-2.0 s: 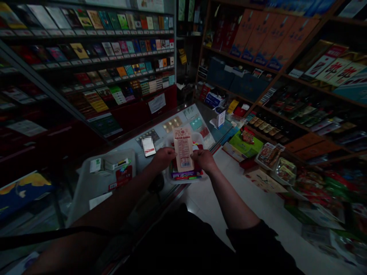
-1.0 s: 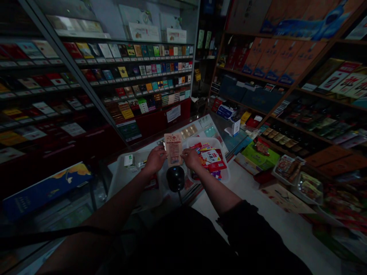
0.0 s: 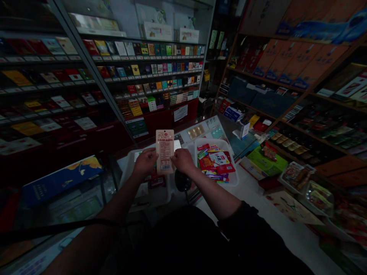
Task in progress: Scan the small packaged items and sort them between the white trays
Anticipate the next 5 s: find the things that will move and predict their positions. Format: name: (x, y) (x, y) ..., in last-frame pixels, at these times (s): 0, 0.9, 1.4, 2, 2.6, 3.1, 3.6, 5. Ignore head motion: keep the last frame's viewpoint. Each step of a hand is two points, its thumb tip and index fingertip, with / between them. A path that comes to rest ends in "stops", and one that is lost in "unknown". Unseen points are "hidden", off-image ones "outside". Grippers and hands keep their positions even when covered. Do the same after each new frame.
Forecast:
pale pink snack packet: (165, 151) (161, 165) (158, 174) stops
purple candy stick: (217, 177) (217, 177) (217, 177) (217, 177) (217, 177) (219, 169) (208, 163) (189, 159)
left hand: (158, 154)/(158, 158) (163, 168)/(164, 167) unknown
right hand: (172, 157)/(174, 158) (175, 170)/(178, 168) (222, 171)/(221, 172) (228, 176)/(227, 178) (230, 176)/(226, 176) (233, 169)/(231, 170) (223, 163)/(222, 166) (204, 156)/(202, 156)

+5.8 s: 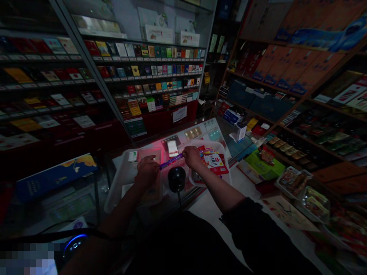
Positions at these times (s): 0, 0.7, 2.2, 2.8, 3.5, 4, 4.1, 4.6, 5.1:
purple candy stick: (171, 160) (150, 181) (156, 182) stops
white candy stick: hidden hidden (216, 178) (216, 178) (216, 178) (208, 173) (208, 174) (209, 174) (195, 162)
left hand: (157, 167)/(159, 168) (142, 199)/(144, 199) (214, 189)/(215, 181) (213, 186)/(213, 179) (200, 176)/(201, 175) (202, 174)/(204, 172) (202, 173)/(204, 172) (201, 167)/(200, 172) (184, 158)/(185, 160)
right hand: (184, 154)/(184, 155) (154, 167)/(153, 167) (221, 189)/(221, 179) (222, 186)/(220, 179) (217, 178)/(214, 179) (210, 176)/(208, 173) (214, 178)/(210, 174) (219, 179)/(214, 176) (206, 164)/(205, 166)

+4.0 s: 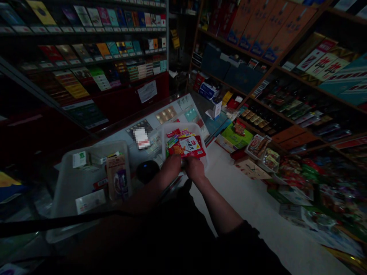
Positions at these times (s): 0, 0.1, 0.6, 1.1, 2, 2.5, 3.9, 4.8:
white candy stick: (183, 162) (184, 163) (184, 164) (164, 157) (134, 159) (136, 160) (108, 186) hidden
left hand: (178, 164)/(180, 161) (177, 163)/(180, 160) (174, 158)/(174, 163) (150, 155)/(152, 155) (115, 161)/(118, 162) (118, 163)/(119, 164) (89, 200)/(92, 195) (147, 162)/(152, 159)
right hand: (187, 164)/(184, 161) (190, 165)/(187, 161) (196, 166)/(191, 163) (179, 155)/(178, 157) (151, 153)/(148, 154) (153, 156)/(149, 154) (121, 184)/(121, 180) (170, 165)/(172, 164)

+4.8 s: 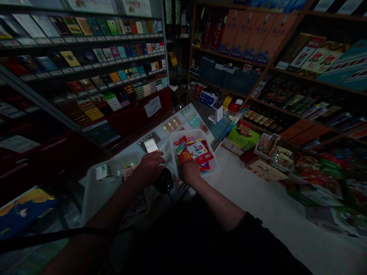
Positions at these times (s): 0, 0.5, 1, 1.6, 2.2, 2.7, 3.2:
green and white snack packet: hidden (180, 163) (186, 161) (179, 158) (152, 157) (151, 162) (151, 163)
left hand: (161, 167)/(164, 164) (167, 162)/(170, 161) (172, 153)/(175, 141) (168, 152)/(164, 154) (139, 158)/(135, 162) (135, 164)/(134, 167) unknown
right hand: (181, 170)/(183, 168) (181, 168)/(183, 168) (193, 164)/(190, 164) (195, 161)/(193, 163) (170, 156)/(168, 157) (166, 157)/(165, 159) (165, 157)/(164, 159)

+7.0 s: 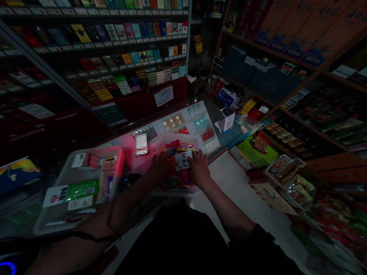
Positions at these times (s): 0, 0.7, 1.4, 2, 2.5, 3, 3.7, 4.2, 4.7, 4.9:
red and white snack packet: (180, 160) (177, 164) (152, 163) (149, 160) (146, 162) (146, 162) (109, 170) (86, 194) (85, 194) (89, 189)
left hand: (172, 174)/(174, 162) (161, 163)/(163, 164) (126, 163)/(130, 164) (123, 161)/(127, 162) (119, 164)/(124, 163) (117, 165)/(121, 166) (62, 187)/(68, 185) (35, 222)/(43, 221) (41, 212)/(50, 205) (69, 201)/(76, 194)
right hand: (190, 168)/(188, 160) (191, 158)/(186, 157) (169, 159)/(167, 161) (164, 157)/(162, 160) (159, 158)/(158, 158) unknown

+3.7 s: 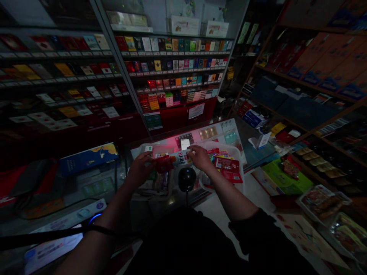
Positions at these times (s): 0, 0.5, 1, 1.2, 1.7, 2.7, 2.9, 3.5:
red and white snack packet: (172, 160) (150, 177) (151, 175) (155, 172) (149, 175) stops
left hand: (155, 163)/(154, 163) (131, 186)/(131, 187) (139, 178)/(139, 176) (158, 174)/(158, 171) (206, 177)/(207, 175) (213, 170)/(215, 169) (214, 169)/(215, 169) (203, 163)/(204, 164)
right hand: (188, 152)/(186, 152) (160, 163)/(161, 162) (164, 165)/(166, 164) (178, 164)/(178, 164) (220, 176)/(219, 171) (221, 175)/(219, 171) (224, 176)/(222, 171) (222, 172)/(220, 171)

